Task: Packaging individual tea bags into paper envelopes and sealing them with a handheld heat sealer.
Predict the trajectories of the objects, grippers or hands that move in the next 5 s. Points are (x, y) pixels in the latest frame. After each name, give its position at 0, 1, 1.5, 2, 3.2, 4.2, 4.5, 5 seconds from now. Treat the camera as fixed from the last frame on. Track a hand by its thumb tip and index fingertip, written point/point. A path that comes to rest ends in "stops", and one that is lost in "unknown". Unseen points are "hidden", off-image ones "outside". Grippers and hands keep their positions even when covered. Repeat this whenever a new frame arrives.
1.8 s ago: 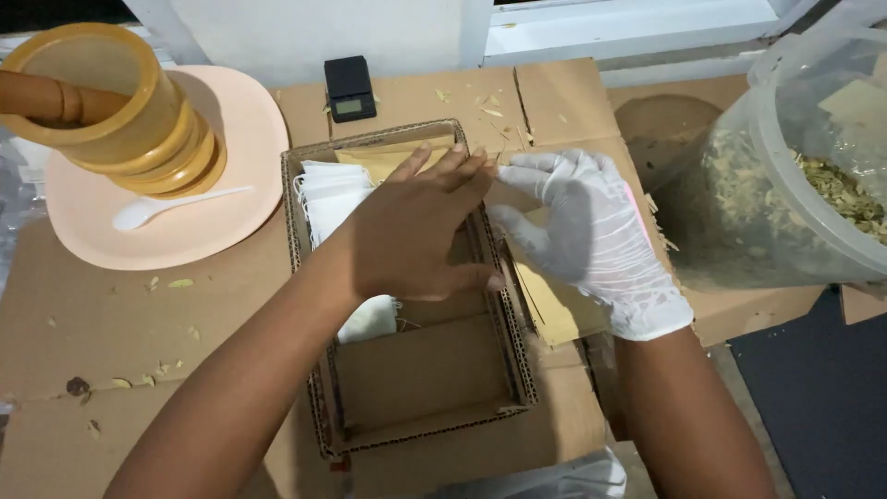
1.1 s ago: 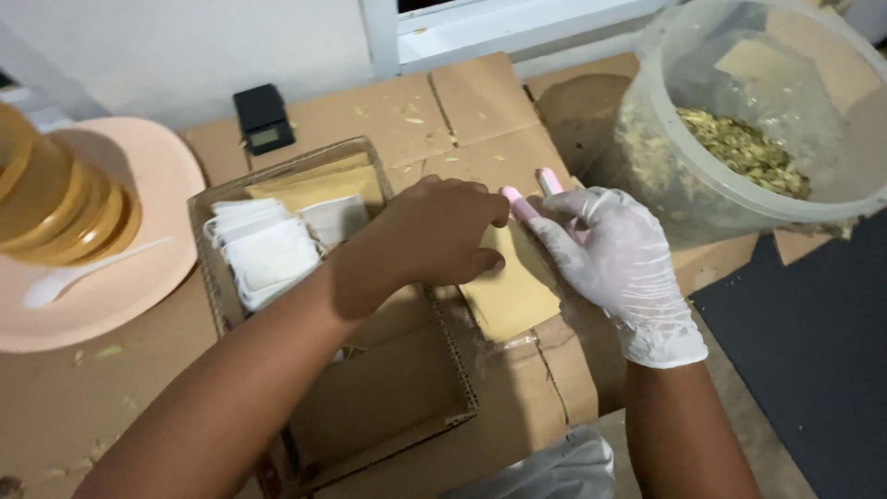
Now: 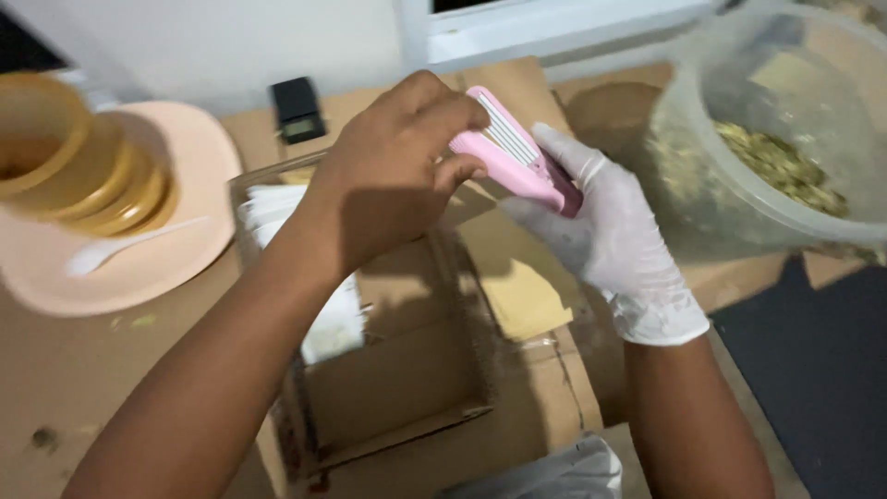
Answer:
pink handheld heat sealer: (524, 162) (379, 186) (377, 201) (376, 201) (376, 202) (369, 206) stops
left hand: (472, 165)/(479, 123) (316, 204)/(322, 206) (322, 212)/(318, 211) (334, 214)/(331, 219) (339, 221)/(337, 222) (347, 224)/(340, 200) stops
right hand: (507, 205)/(531, 130) (409, 203)/(387, 155) (402, 215)/(390, 181) (403, 218)/(388, 179) (397, 217)/(387, 174) (381, 225)/(383, 163) (372, 226)/(376, 172) (379, 219)/(375, 167)

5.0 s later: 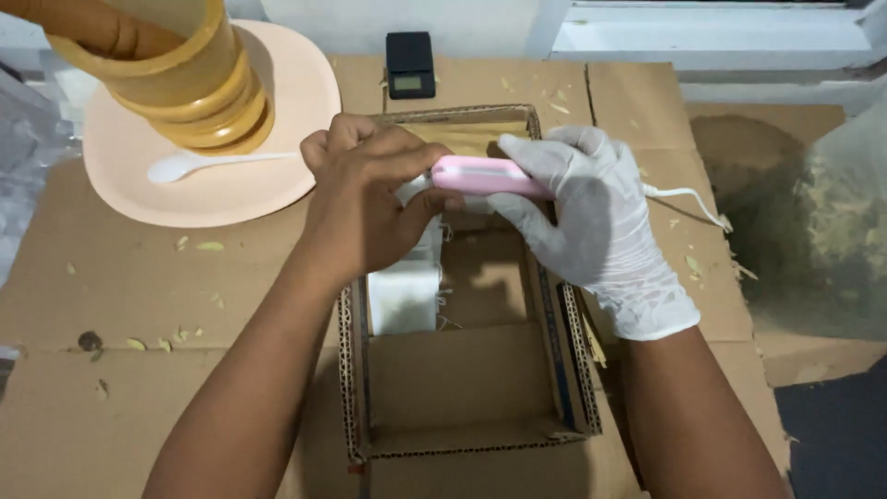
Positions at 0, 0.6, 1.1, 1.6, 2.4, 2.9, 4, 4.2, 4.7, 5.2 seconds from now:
left hand: (463, 197)/(457, 166) (457, 200)/(461, 166) (460, 198)/(462, 169) (444, 190)/(458, 171) (460, 191)/(456, 168) (467, 210)/(465, 179) (468, 210)/(470, 198) stops
right hand: (498, 200)/(508, 143) (502, 199)/(511, 144) (498, 196)/(511, 146) (502, 197)/(523, 150) (501, 198)/(515, 146) (511, 200)/(534, 169) (510, 203)/(523, 180) (508, 202)/(513, 172) (508, 203)/(517, 176) (508, 203)/(517, 178)

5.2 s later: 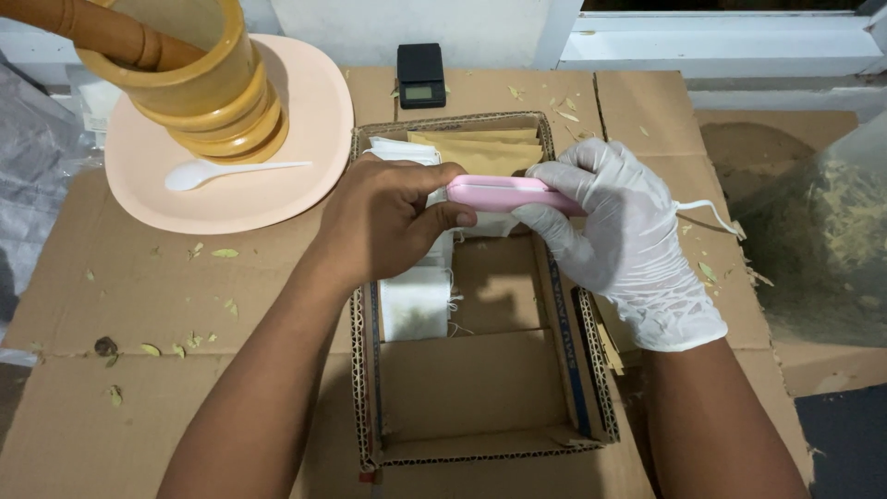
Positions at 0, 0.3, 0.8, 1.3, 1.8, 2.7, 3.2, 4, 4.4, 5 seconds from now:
pink handheld heat sealer: (517, 195) (517, 195) (517, 195) (518, 195) (522, 192) (556, 162) (568, 159) (563, 166) (617, 157) (729, 250)
left hand: (474, 210)/(481, 194) (476, 208)/(478, 196) (473, 210)/(477, 198) (473, 210)/(481, 191) (478, 217)/(474, 177) (474, 214)/(477, 144) (450, 194)/(460, 157) (451, 188)/(455, 144) (522, 211)/(556, 115) (638, 260)/(646, 222)
right hand: (519, 204)/(529, 180) (519, 206)/(528, 179) (519, 204)/(529, 180) (517, 207)/(527, 177) (523, 208)/(534, 173) (551, 188)/(571, 141) (565, 184)/(578, 134) (559, 192)/(576, 149) (588, 197)/(624, 144) (690, 251)/(743, 282)

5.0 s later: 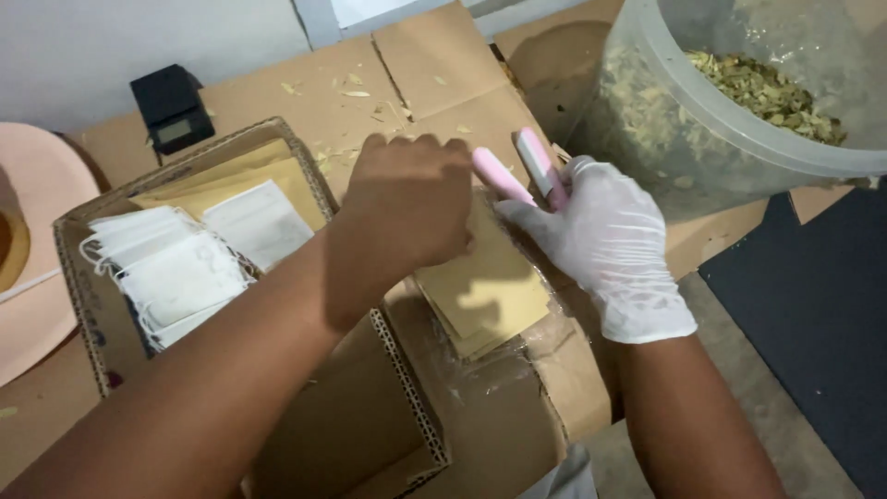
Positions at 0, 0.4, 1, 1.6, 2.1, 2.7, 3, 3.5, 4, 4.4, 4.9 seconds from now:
pink handheld heat sealer: (534, 183) (540, 181) (541, 178) (516, 229) stops
tan paper envelope: (480, 274) (480, 274) (468, 248) (334, 200) (274, 251) (283, 252) (263, 244) (267, 247) stops
left hand: (457, 226)/(454, 181) (405, 173)/(433, 157) (433, 180)/(452, 175) (222, 227)/(167, 183) (281, 323)/(180, 173) (272, 310)/(190, 232) (252, 297)/(181, 221) (253, 310)/(182, 244) (261, 313)/(192, 222) (251, 310)/(187, 225) (272, 316)/(191, 216)
right hand: (495, 200)/(559, 210) (483, 175)/(571, 221) (502, 189)/(544, 179) (363, 191)/(357, 108) (188, 245)/(139, 169) (171, 253)/(160, 161) (207, 215)/(161, 146) (209, 220)/(182, 169) (209, 219)/(178, 165) (214, 233)/(177, 171) (199, 227)/(169, 165)

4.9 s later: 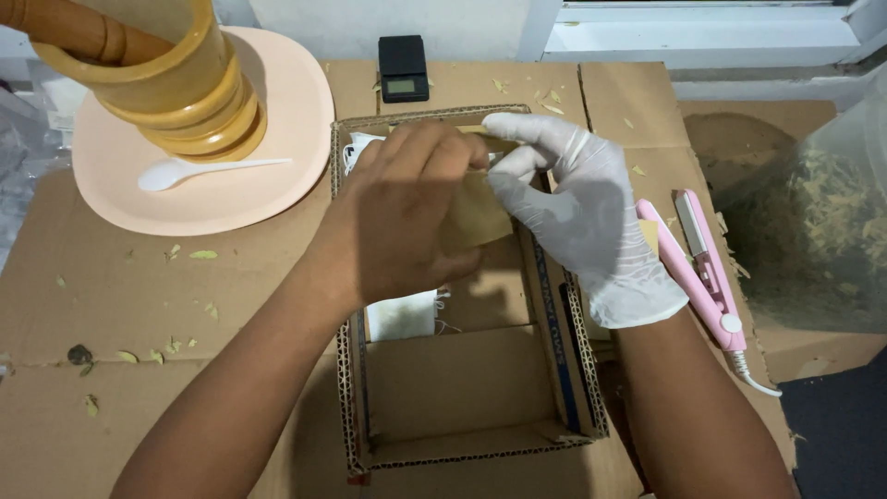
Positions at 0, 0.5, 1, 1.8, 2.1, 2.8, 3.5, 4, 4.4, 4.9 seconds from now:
tan paper envelope: (473, 211) (466, 190) (460, 192) (471, 183) (476, 176) (479, 191) (482, 197) (465, 207) (479, 218) (475, 212)
left hand: (482, 266)/(479, 164) (464, 240)/(461, 121) (475, 242)/(460, 129) (481, 247)/(455, 128) (471, 250)/(444, 126) (480, 273)/(455, 135) (505, 286)/(466, 134) (492, 286)/(437, 184) (522, 255)/(478, 113) (508, 259)/(472, 163)
right hand: (492, 174)/(491, 120) (493, 169)/(509, 104) (501, 186)/(478, 112) (476, 180)/(509, 89) (495, 168)/(522, 82) (483, 180)/(519, 79) (471, 195)/(499, 82) (482, 192)/(495, 81) (489, 199)/(500, 88) (489, 190)/(514, 81)

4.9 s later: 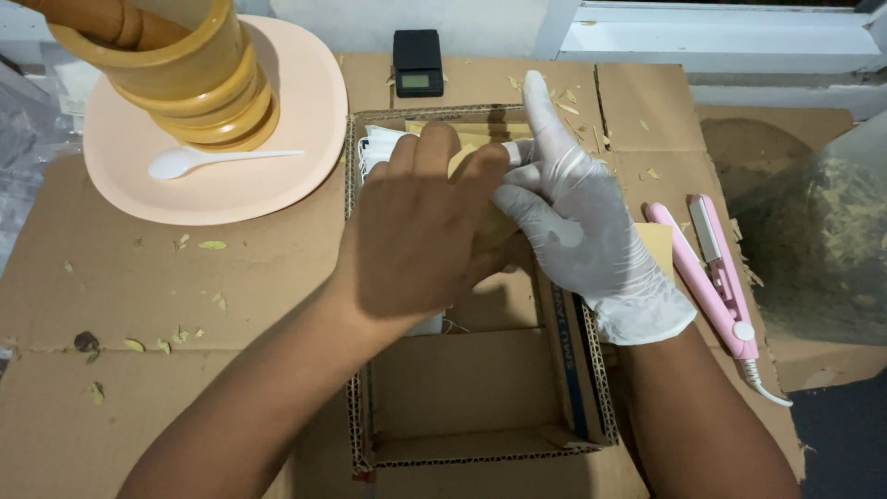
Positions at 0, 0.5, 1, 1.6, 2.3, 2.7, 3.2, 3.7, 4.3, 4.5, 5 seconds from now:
tan paper envelope: (492, 211) (475, 197) (473, 201) (473, 201) (494, 203) (494, 212) (499, 222) (496, 241) (517, 222) (522, 222) (510, 203)
white tea bag: hidden (500, 179) (500, 183) (506, 162) (552, 161) (527, 170) (530, 177) (524, 185) (539, 173) (537, 170) (617, 123)
left hand: (523, 259)/(492, 161) (518, 255)/(464, 149) (508, 255)/(468, 157) (506, 255)/(466, 159) (515, 261)/(496, 160) (499, 271)/(493, 168) (500, 282)/(502, 175) (509, 281)/(488, 222) (513, 232)/(505, 201) (521, 247)/(517, 194) (482, 238)/(509, 173)
right hand: (508, 188)/(538, 78) (517, 160)/(530, 81) (502, 167)/(497, 55) (530, 153)/(520, 155) (537, 177)/(552, 152) (531, 198)/(505, 176) (525, 191)/(507, 196) (516, 189)/(506, 214) (552, 174)/(534, 198) (549, 177)/(531, 198) (627, 143)/(650, 120)

